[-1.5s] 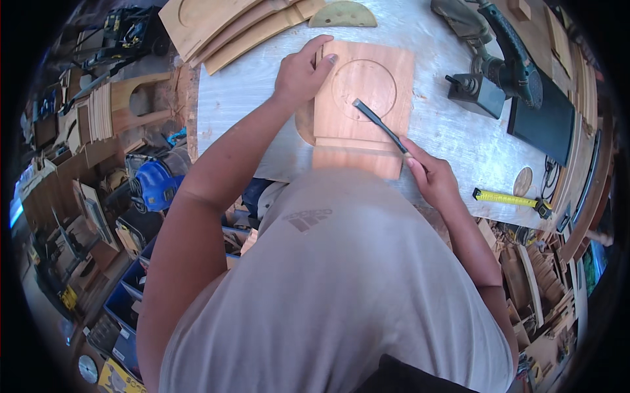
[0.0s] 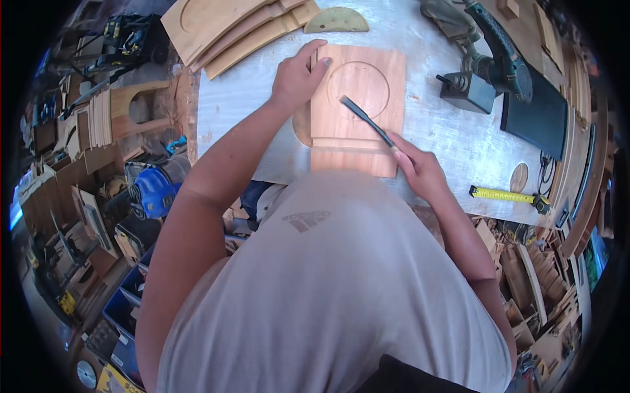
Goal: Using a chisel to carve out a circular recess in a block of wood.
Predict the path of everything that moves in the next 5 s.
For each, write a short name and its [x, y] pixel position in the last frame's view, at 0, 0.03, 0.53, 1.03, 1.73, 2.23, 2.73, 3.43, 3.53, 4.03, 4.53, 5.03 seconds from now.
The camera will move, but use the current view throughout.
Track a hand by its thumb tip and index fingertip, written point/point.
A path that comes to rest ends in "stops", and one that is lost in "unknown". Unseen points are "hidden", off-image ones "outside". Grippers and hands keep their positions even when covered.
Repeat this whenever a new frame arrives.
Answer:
wooden block with circular recess and groove: [356, 111] [355, 109] [356, 109] [357, 108] [356, 107] [358, 108] [356, 106] [338, 97] [326, 102] [329, 109] [331, 116] [331, 119]
dark steel chisel with wooden handle: [378, 129] [376, 125] [379, 127] [381, 128] [372, 123] [375, 126] [384, 131] [399, 139] [395, 145] [372, 144] [372, 143] [374, 137]
left hand: [327, 58]/[320, 41] [326, 58]/[320, 41] [328, 57]/[322, 40] [329, 57]/[322, 39] [329, 57]/[323, 40] [327, 55]/[323, 39] [326, 53]/[320, 36] [355, 44]/[363, 30] [369, 64]/[384, 55] [324, 63]/[318, 61] [324, 67]/[317, 67] [323, 68]/[317, 66]
right hand: [396, 152]/[390, 130] [394, 149]/[388, 128] [396, 148]/[389, 127] [397, 151]/[391, 130] [393, 147]/[386, 128] [392, 145]/[386, 125] [400, 147]/[393, 127] [413, 164]/[414, 142] [409, 169]/[410, 150] [385, 166]/[381, 144] [384, 167]/[379, 144] [387, 158]/[380, 136]

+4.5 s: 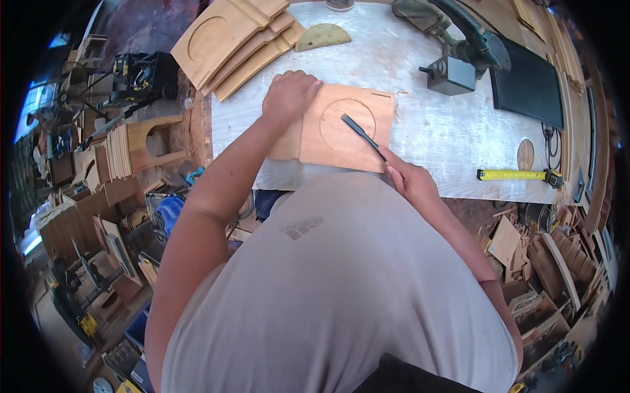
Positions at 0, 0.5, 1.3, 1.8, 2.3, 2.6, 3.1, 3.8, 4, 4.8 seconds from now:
dark steel chisel with wooden handle: [373, 144] [374, 138] [373, 142] [372, 140] [369, 136] [368, 139] [365, 141] [374, 149] [366, 146] [384, 152]
right hand: [388, 165]/[380, 144] [389, 156]/[379, 137] [391, 159]/[379, 139] [392, 159]/[380, 139] [389, 153]/[377, 134] [390, 156]/[378, 138] [388, 159]/[375, 140] [393, 164]/[379, 145] [388, 162]/[376, 143] [404, 163]/[389, 148]

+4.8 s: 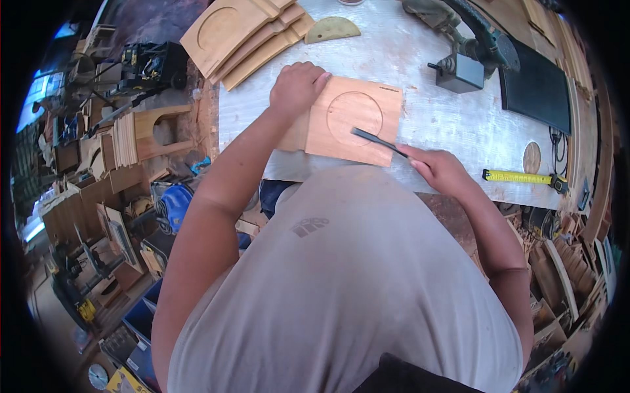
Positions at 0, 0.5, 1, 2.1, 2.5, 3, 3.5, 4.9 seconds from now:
wooden block with circular recess and groove: [341, 119] [339, 118] [337, 117] [320, 73] [361, 99] [390, 102] [390, 102] [371, 109]
dark steel chisel with wooden handle: [390, 146] [370, 135] [403, 135] [433, 123] [436, 127] [438, 125] [436, 135] [392, 133]
left hand: [326, 73]/[322, 73] [326, 74]/[321, 75] [329, 76]/[322, 72] [288, 67]/[287, 71] [329, 115]/[327, 127] outside [451, 371]/[443, 349] [345, 106]/[351, 87]
right hand: [410, 158]/[396, 142] [395, 149]/[381, 134] [418, 154]/[410, 135] [435, 149]/[439, 129] [438, 152]/[441, 133] [439, 152]/[441, 134] [438, 157]/[441, 139] [407, 160]/[405, 136]

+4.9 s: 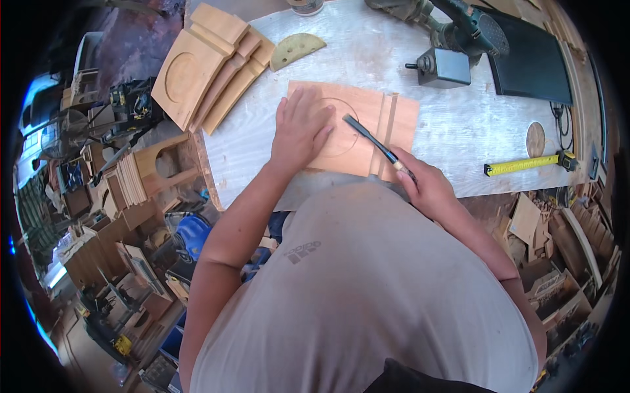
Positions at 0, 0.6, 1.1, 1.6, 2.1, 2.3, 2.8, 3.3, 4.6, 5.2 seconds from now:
wooden block with circular recess and groove: [351, 131] [352, 138] [351, 134] [351, 139] [357, 132] [363, 133] [369, 138] [370, 134] stops
dark steel chisel with wooden handle: [380, 146] [380, 158] [379, 158] [373, 149] [377, 164] [375, 168] [383, 179] [383, 176] [383, 182] [378, 174]
left hand: [328, 126]/[330, 105] [313, 111]/[309, 96] [308, 110]/[310, 101] [306, 107]/[307, 99] [300, 131]/[290, 131] [314, 136]/[302, 137] [332, 115]/[327, 99] [331, 119]/[329, 98] stops
right hand: [400, 173]/[394, 147] [401, 185]/[390, 162] [397, 186]/[387, 160] [394, 176]/[384, 151] [394, 184]/[386, 160] [394, 189]/[384, 165] [400, 200]/[391, 180] [399, 199]/[393, 180] [402, 207]/[394, 186] [393, 198]/[387, 178]

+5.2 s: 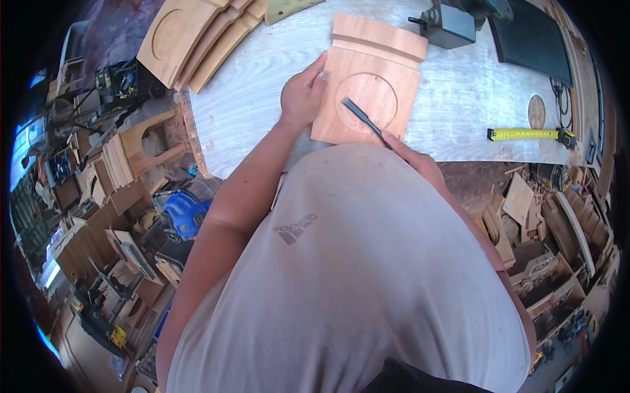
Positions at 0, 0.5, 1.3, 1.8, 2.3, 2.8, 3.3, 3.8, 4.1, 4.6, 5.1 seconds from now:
wooden block with circular recess and groove: [370, 84] [371, 85] [371, 84] [372, 84] [370, 84] [371, 80] [373, 83] [374, 83] [374, 81] [374, 81] [367, 45]
dark steel chisel with wooden handle: [378, 132] [381, 136] [378, 131] [378, 130] [386, 126] [398, 128] [392, 135] [393, 142] [389, 135] [392, 131] [415, 98]
left hand: [322, 75]/[323, 54] [323, 75]/[324, 53] [323, 75]/[324, 53] [323, 74]/[324, 53] [324, 72]/[321, 50] [332, 80]/[330, 89] [343, 47]/[330, 23] [345, 48]/[333, 24] [345, 49]/[333, 26] [345, 47]/[332, 24] [329, 25]/[298, 6]
right hand: [394, 157]/[387, 136] [398, 162]/[391, 142] [394, 157]/[389, 136] [393, 155]/[387, 135] [399, 152]/[395, 128] [409, 155]/[408, 128] [409, 163]/[401, 140] [407, 169]/[399, 147] [406, 166]/[398, 145] [406, 154]/[400, 134] [420, 132]/[421, 103]

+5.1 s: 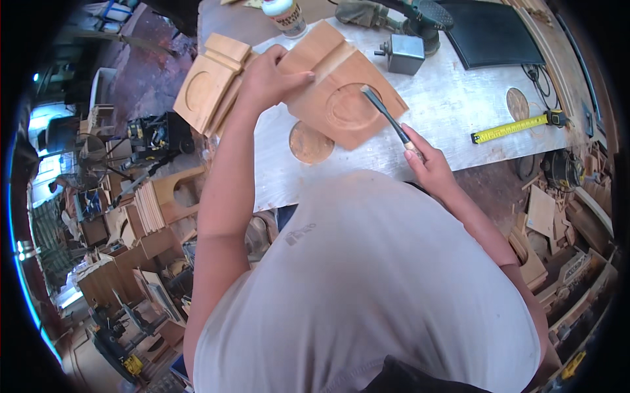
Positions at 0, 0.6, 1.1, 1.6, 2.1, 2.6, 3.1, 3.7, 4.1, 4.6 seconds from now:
wooden block with circular recess and groove: [340, 86] [311, 76] [288, 114] [278, 152] [282, 159] [285, 156] [287, 157] [287, 157] [291, 151] [308, 155]
dark steel chisel with wooden handle: [394, 123] [341, 124] [380, 118] [385, 115] [390, 115] [409, 111] [435, 109] [413, 107] [401, 112] [422, 114]
left hand: [313, 78]/[290, 67] [281, 79]/[256, 76] [256, 137]/[241, 133] [250, 175]/[254, 173] [295, 163]/[287, 150] [317, 154]/[315, 129] [320, 172]/[317, 145] [316, 149]/[315, 133] [291, 118]/[280, 100] [286, 122]/[277, 104]
right hand: [405, 151]/[400, 126] [360, 137]/[352, 116] [390, 141]/[388, 125] [394, 141]/[392, 128] [396, 140]/[394, 128] [408, 131]/[410, 123] [426, 121]/[433, 115] [412, 122]/[416, 115] [400, 133]/[402, 125] [414, 134]/[418, 129]

